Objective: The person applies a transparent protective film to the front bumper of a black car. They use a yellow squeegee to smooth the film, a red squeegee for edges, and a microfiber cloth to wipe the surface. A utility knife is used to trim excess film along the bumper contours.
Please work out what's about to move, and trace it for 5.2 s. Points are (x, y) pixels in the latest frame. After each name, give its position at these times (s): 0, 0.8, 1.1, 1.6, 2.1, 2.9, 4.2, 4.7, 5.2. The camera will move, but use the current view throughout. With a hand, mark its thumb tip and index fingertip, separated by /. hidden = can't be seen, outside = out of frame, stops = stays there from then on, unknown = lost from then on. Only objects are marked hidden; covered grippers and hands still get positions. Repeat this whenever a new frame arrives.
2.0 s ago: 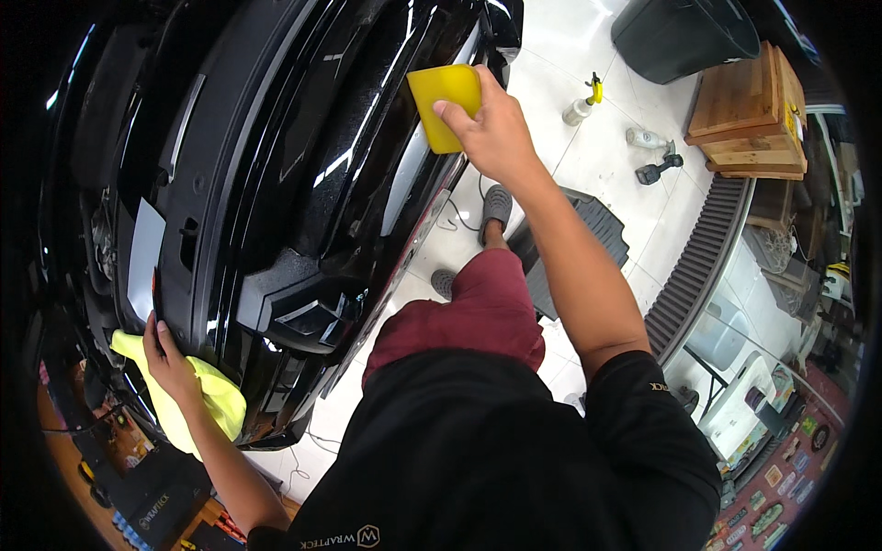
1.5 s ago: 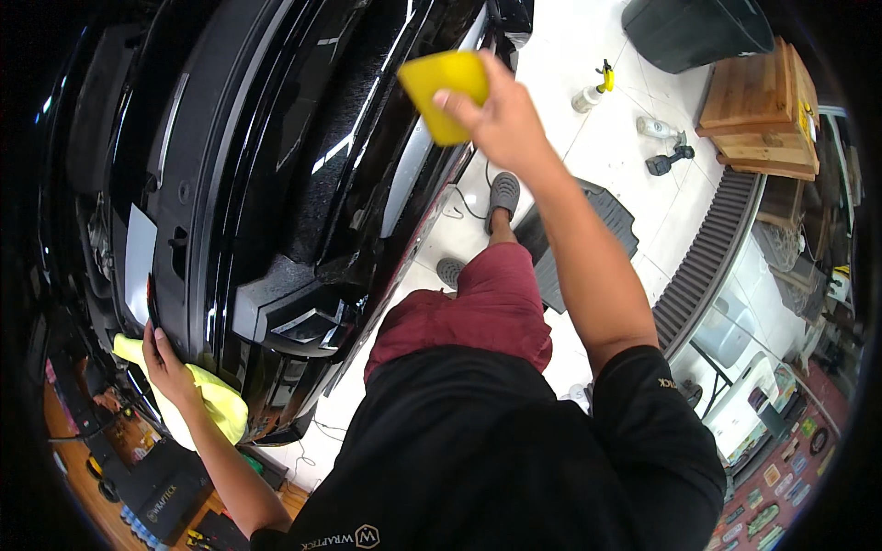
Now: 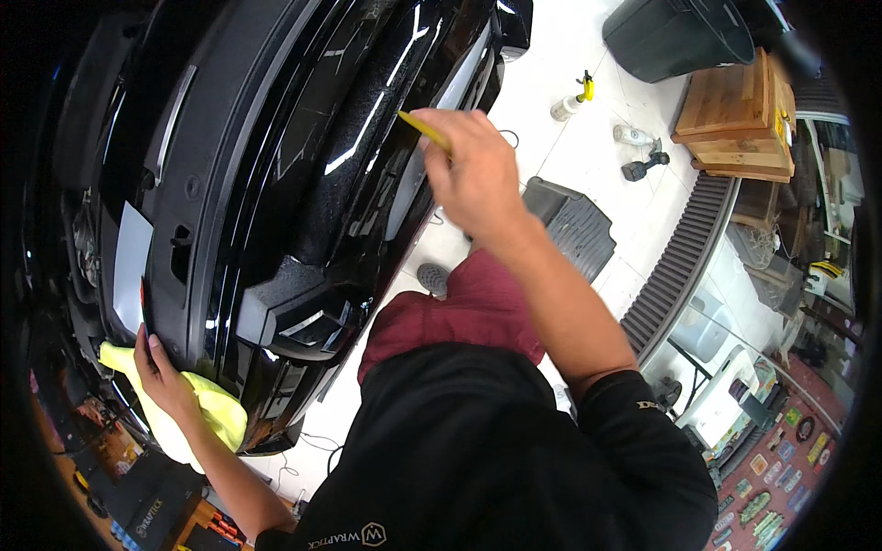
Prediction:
yellow squeegee: (429, 131) (550, 125) (546, 67) (575, 132) (603, 125) (584, 103) (450, 18) (430, 45) (455, 22)
tinted protective film sheet: (372, 138) (372, 138) (372, 138) (372, 138) (403, 105) (399, 107) (394, 118) (389, 114) (383, 126)
left hand: (149, 339)/(142, 327) (199, 394)/(197, 373) (487, 224)/(446, 172) (394, 150)/(375, 129) (403, 133)/(395, 125) (400, 113)/(400, 110) (406, 112)/(415, 110) (409, 120)/(406, 114) (396, 158)/(392, 141)
right hand: (438, 130)/(423, 103) (555, 101)/(553, 90) (549, 51)/(541, 41) (582, 117)/(564, 105) (610, 111)/(594, 99) (594, 89)/(575, 74) (447, 13)/outside (435, 49)/(406, 18) (448, 20)/outside

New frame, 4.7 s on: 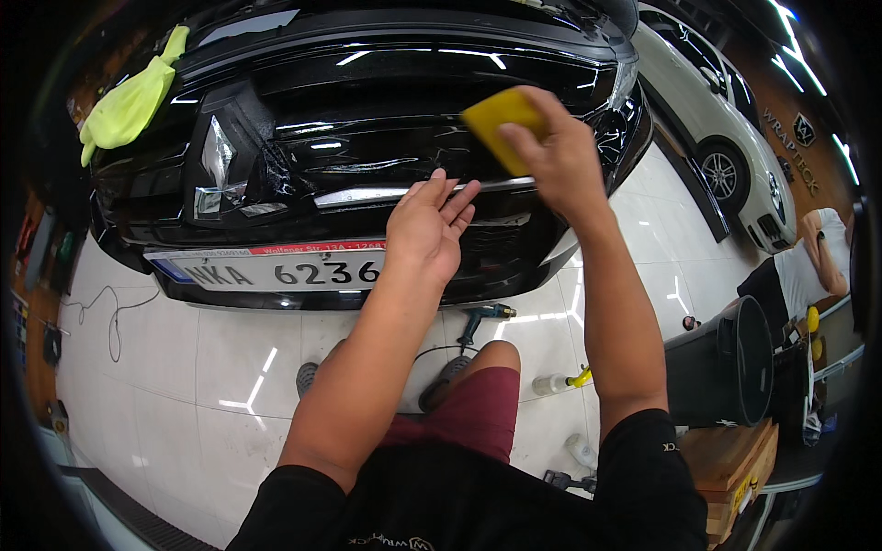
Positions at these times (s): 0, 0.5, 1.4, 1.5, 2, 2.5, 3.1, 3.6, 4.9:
yellow squeegee: (506, 128) (535, 136) (318, 150) (378, 165) (294, 143) (547, 163) (455, 126) (489, 100) (474, 156)
tinted protective film sheet: (434, 152) (422, 151) (399, 150) (340, 157) (431, 142) (431, 142) (431, 142) (431, 142) (490, 166)
left hand: (439, 173)/(443, 175) (402, 175)/(415, 174) (268, 199)/(261, 189) (259, 203)/(254, 191) (256, 229)/(226, 189) (280, 297)/(278, 277) (411, 110)/(426, 53) (516, 59)/(515, 71) (598, 122)/(611, 137)
right hand: (506, 131)/(511, 98) (533, 125)/(545, 102) (311, 160)/(335, 143) (376, 152)/(401, 140) (295, 164)/(310, 148) (550, 148)/(563, 149) (489, 104)/(500, 105) (539, 148)/(542, 149) (533, 153)/(556, 143)

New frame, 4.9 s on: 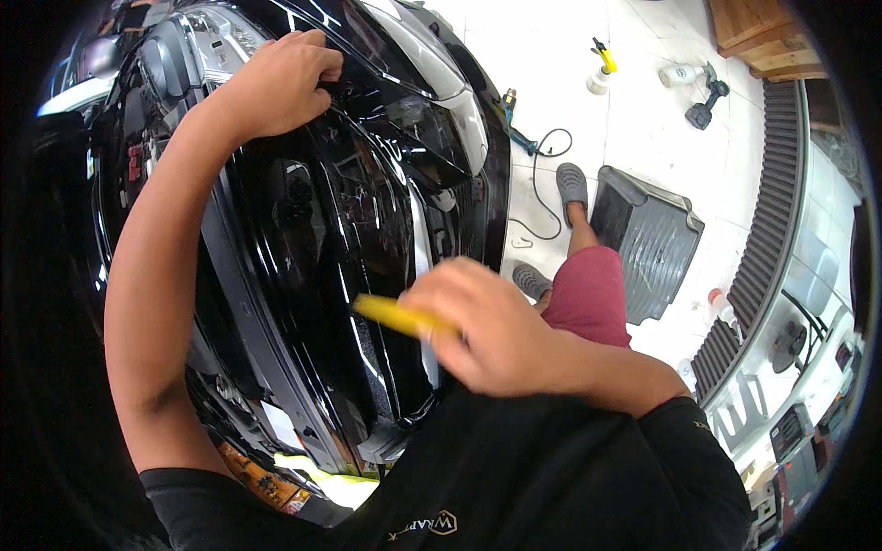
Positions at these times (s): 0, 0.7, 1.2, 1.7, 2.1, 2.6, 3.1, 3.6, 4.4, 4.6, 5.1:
yellow squeegee: (407, 318) (426, 498) (426, 498) (426, 498) (426, 498) (426, 498) (406, 335) (401, 315) (386, 253) (431, 170) (405, 196)
tinted protective film sheet: (379, 214) (381, 220) (379, 224) (380, 210) (393, 203) (389, 219) (393, 231) (394, 224) (391, 198) (390, 211) (390, 222)
left hand: (306, 97)/(323, 66) (305, 146)/(309, 137) (300, 120)/(304, 112) (348, 98)/(343, 87) (371, 43)/(359, 37) (356, 60)/(350, 47) (350, 60)/(342, 47) (347, 60)/(342, 49) (342, 56)/(334, 49) (344, 58)/(330, 37) (327, 65)/(312, 65)
right hand: (426, 335)/(406, 302) (446, 201)/(429, 130) (378, 130)/(379, 124) (400, 139)/(415, 141) (405, 103)/(404, 88) (510, 367)/(462, 344) (427, 340)/(398, 307) (417, 323)/(396, 280) (402, 260)/(384, 218) (428, 206)/(420, 164) (407, 229)/(401, 186)

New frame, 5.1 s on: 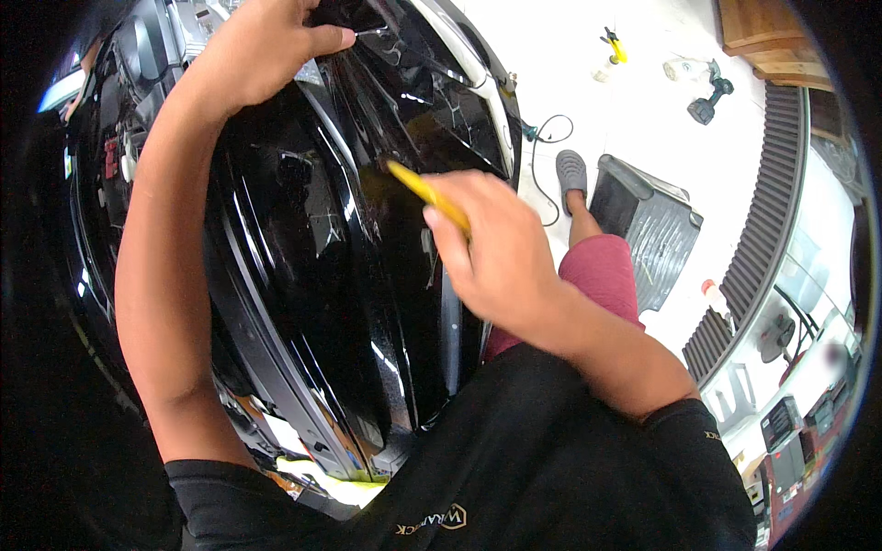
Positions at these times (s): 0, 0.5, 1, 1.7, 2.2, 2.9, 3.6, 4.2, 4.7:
yellow squeegee: (430, 197) (487, 191) (492, 233) (414, 221) (429, 218) (509, 234) (487, 212) (477, 164) (461, 163)
tinted protective film sheet: (402, 220) (399, 223) (409, 219) (409, 304) (416, 307) (429, 233) (416, 245) (398, 209) (382, 214)
left hand: (339, 38)/(319, 38) (452, 29)/(422, 40) (415, 91)/(382, 48) (348, 131)/(313, 121) (337, 119)/(297, 113) (422, 128)/(380, 151) (389, 74)/(356, 100) (359, 87)/(318, 101) (342, 99)/(313, 89)
right hand: (436, 237)/(431, 187) (486, 167)/(480, 158) (443, 169)/(435, 162) (416, 210)/(433, 174) (431, 202)/(455, 174) (455, 169)/(447, 162) (446, 159)/(454, 152) (422, 111)/(437, 109) (408, 112)/(420, 93)

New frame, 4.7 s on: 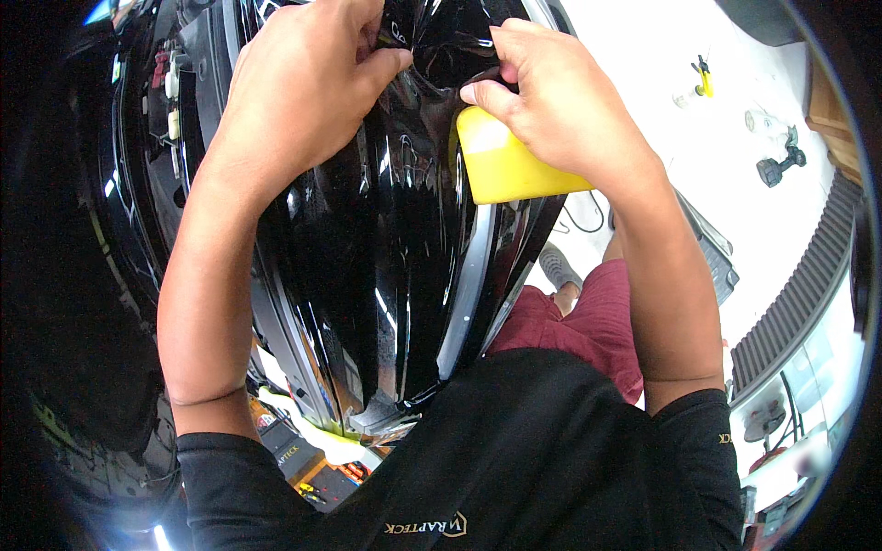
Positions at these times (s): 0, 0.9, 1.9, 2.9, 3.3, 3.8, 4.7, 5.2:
yellow squeegee: (518, 154) (432, 319) (491, 178) (444, 84) (569, 120) (520, 536) hidden hidden
tinted protective film sheet: (420, 186) (436, 206) (430, 234) (423, 170) (434, 157) (421, 178) (442, 223) (436, 198)
left hand: (403, 56)/(375, 39) (406, 47)/(365, 48) (408, 53)/(371, 38) (354, 1)/outside (392, 10)/(372, 1) (525, 251)/(524, 226) (482, 173)/(491, 164) (478, 105)/(490, 112)
right hand: (475, 86)/(493, 68) (454, 344)/(449, 321) (485, 180)/(504, 183) (430, 90)/(446, 89) (574, 119)/(551, 85) unknown

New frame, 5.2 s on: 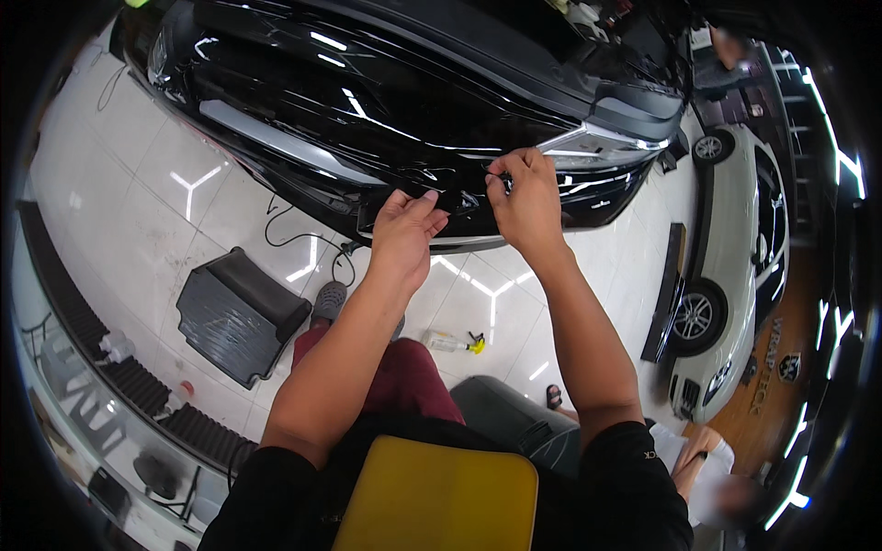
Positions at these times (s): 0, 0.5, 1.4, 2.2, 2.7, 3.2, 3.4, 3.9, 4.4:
yellow squeegee: (440, 499) (440, 499) (440, 499) (440, 499) (440, 499) (403, 138) (416, 155) (449, 170) (463, 162)
tinted protective film sheet: (379, 142) (383, 160) (397, 161) (397, 159) (406, 155) (374, 137) (374, 135) (375, 139) (375, 131)
left hand: (431, 192)/(424, 198) (449, 231)/(414, 191) (440, 219)/(455, 192) (464, 207)/(476, 179) (483, 204)/(492, 171) (486, 201)/(489, 169) (485, 216)/(487, 187) (376, 155)/(375, 158) (401, 159)/(387, 164)
right hand: (493, 178)/(495, 168) (485, 189)/(483, 186) (497, 203)/(506, 207) (508, 168)/(520, 171) (551, 290)/(541, 247) (416, 131)/(417, 99) (443, 145)/(424, 128) (479, 164)/(473, 155) (473, 164)/(482, 153)

